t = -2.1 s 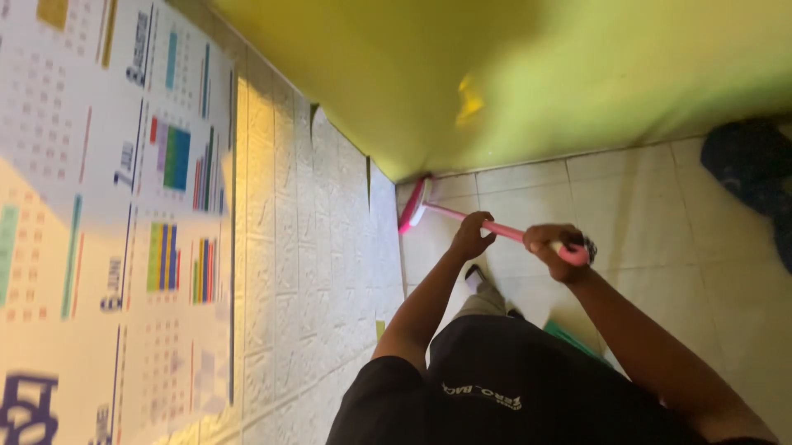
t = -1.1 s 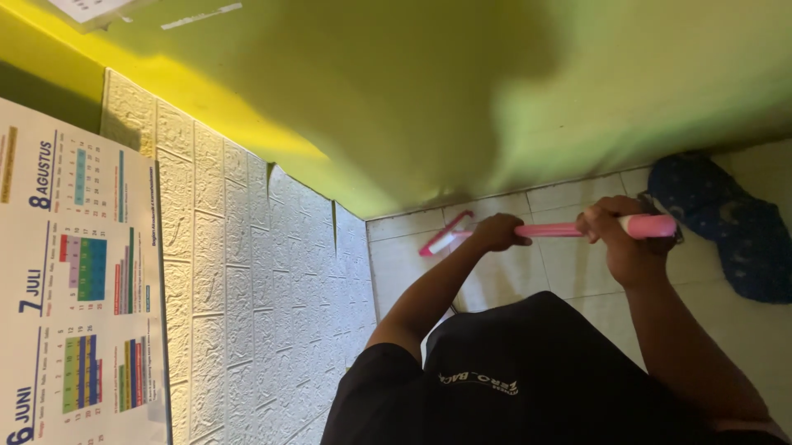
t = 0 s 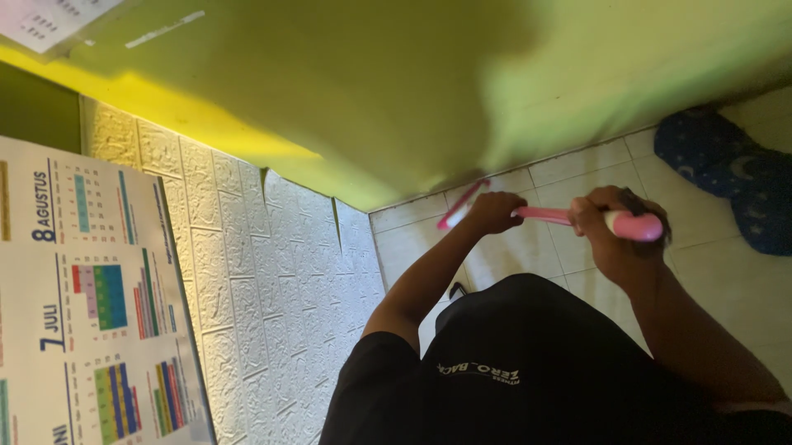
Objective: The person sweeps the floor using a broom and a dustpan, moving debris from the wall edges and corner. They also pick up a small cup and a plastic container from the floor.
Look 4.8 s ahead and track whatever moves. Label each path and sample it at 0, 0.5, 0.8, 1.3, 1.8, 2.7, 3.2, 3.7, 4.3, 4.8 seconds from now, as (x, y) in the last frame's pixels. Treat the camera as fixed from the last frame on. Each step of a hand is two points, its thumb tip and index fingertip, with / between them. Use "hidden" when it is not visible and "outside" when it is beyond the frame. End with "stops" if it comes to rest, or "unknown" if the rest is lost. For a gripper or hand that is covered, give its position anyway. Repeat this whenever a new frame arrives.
pink broom: (532, 213) (535, 198) (537, 206) (545, 231) (556, 225) (589, 245) (643, 215) (663, 243) (679, 264) (651, 225)
left hand: (520, 220)/(522, 209) (535, 214)/(536, 192) (534, 224)/(542, 199) (541, 251)/(546, 226) (554, 222)/(560, 215) (576, 252)/(576, 245) (629, 209)/(634, 208) (639, 242)/(636, 237) (645, 263)/(635, 255) (636, 229)/(630, 225)
right hand: (577, 203)/(581, 215) (562, 193)/(568, 202) (562, 204)/(570, 214) (576, 268)/(589, 266) (577, 290)/(586, 295) (648, 260)/(653, 281) (638, 293)/(645, 295) (726, 289)/(728, 295) outside (711, 248)/(708, 261)

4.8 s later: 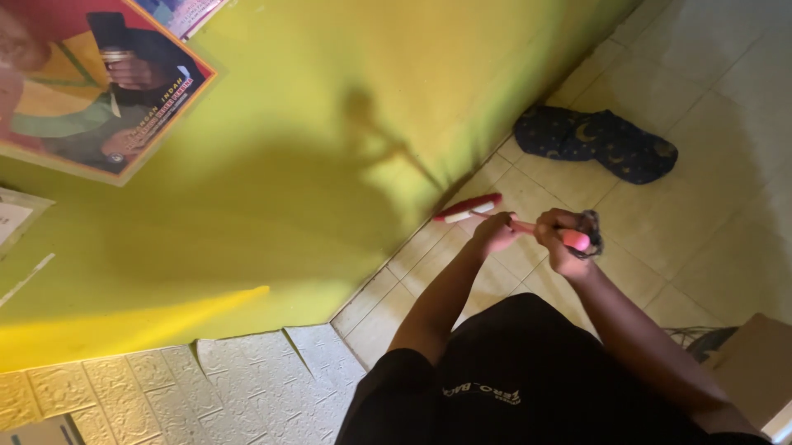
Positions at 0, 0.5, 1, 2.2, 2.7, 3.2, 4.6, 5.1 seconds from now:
pink broom: (517, 226) (499, 282) (468, 253) (425, 270) (395, 279) (404, 244) (402, 270) (411, 289)
left hand: (521, 229)/(516, 228) (503, 289)/(502, 284) (474, 253)/(474, 245) (442, 265)/(440, 259) (429, 278)/(423, 266) (437, 246)/(429, 235) (422, 270)/(412, 262) (420, 289)/(415, 282)
right hand: (544, 230)/(548, 240) (525, 290)/(541, 302) (480, 284)/(487, 288) (415, 311)/(429, 313) (384, 334)/(398, 316) (383, 262)/(392, 254) (398, 254)/(410, 255) (438, 271)/(449, 271)

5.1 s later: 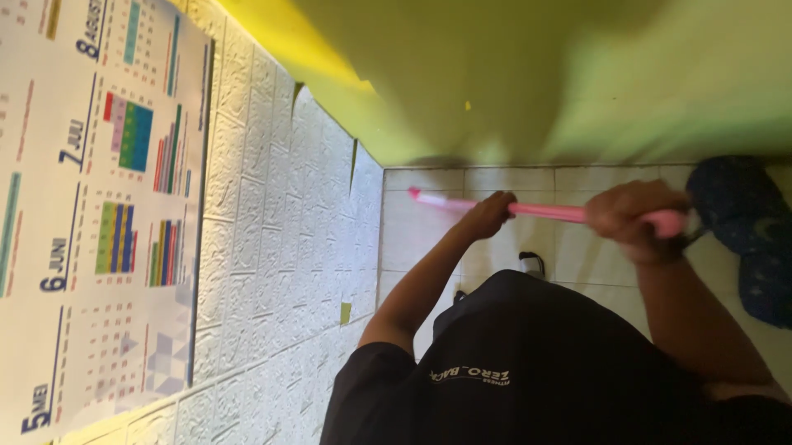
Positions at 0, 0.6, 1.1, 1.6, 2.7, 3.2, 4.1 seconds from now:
pink broom: (525, 209) (466, 199) (427, 198) (455, 201) (404, 235) (370, 214) (375, 243)
left hand: (509, 214)/(510, 205) (476, 208)/(471, 200) (441, 192)/(436, 186) (458, 212)/(452, 204) (418, 243)/(408, 231) (391, 294)/(381, 289) (471, 375)/(466, 377)
right hand: (622, 223)/(618, 231) (491, 188)/(492, 197) (428, 225)/(445, 221) (474, 184)/(490, 189) (401, 227)/(421, 218) (369, 189)/(379, 190) (350, 241)/(361, 224)

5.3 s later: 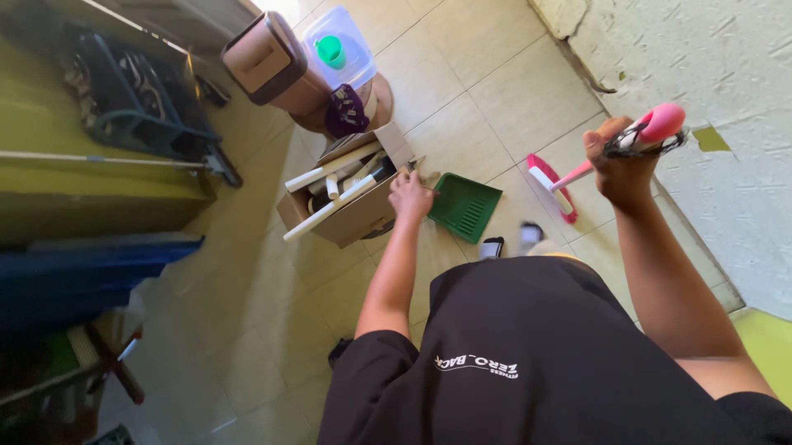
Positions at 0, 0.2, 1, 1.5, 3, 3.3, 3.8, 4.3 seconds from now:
pink broom: (579, 172) (569, 163) (592, 189) (679, 288) (732, 406) (657, 397) (663, 412) (629, 371)
green long-handled dustpan: (460, 205) (460, 202) (467, 205) (485, 229) (475, 283) (473, 277) (484, 269) (476, 254)
left hand: (431, 193)/(420, 175) (425, 198)/(419, 185) (453, 222)/(452, 212) (479, 238)/(477, 232) (478, 263)/(470, 258) (488, 260)/(480, 253) stops
right hand: (587, 136)/(602, 145) (568, 136)/(585, 138) (605, 183)/(616, 199) (717, 289)/(715, 317) (768, 430)/(763, 437) (710, 427)/(703, 436) outside (649, 389)/(643, 391)

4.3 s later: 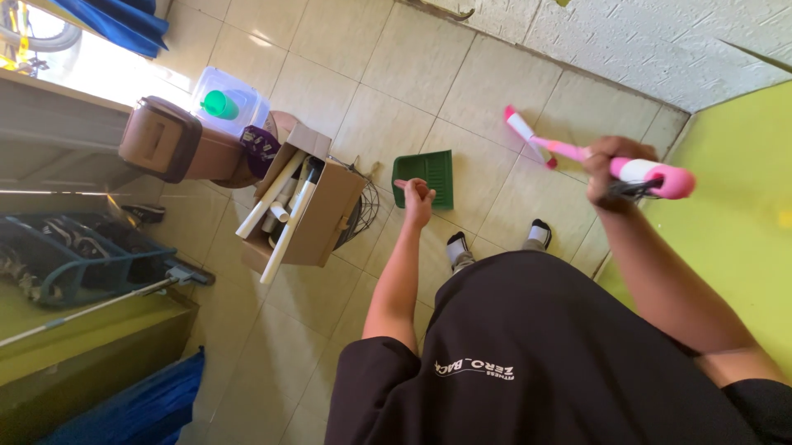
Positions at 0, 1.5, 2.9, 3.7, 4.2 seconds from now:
pink broom: (574, 152) (553, 159) (484, 179) (412, 173) (480, 181)
green long-handled dustpan: (423, 179) (405, 208) (392, 234) (386, 252) (391, 251)
left hand: (436, 186)/(423, 176) (394, 217)/(381, 211) (388, 246)/(376, 237) (383, 249)/(369, 248) (381, 235)/(372, 238)
right hand: (597, 152)/(596, 161) (632, 156)/(640, 171) (602, 128)/(605, 139) (436, 139)/(447, 149) (602, 114)/(601, 132)

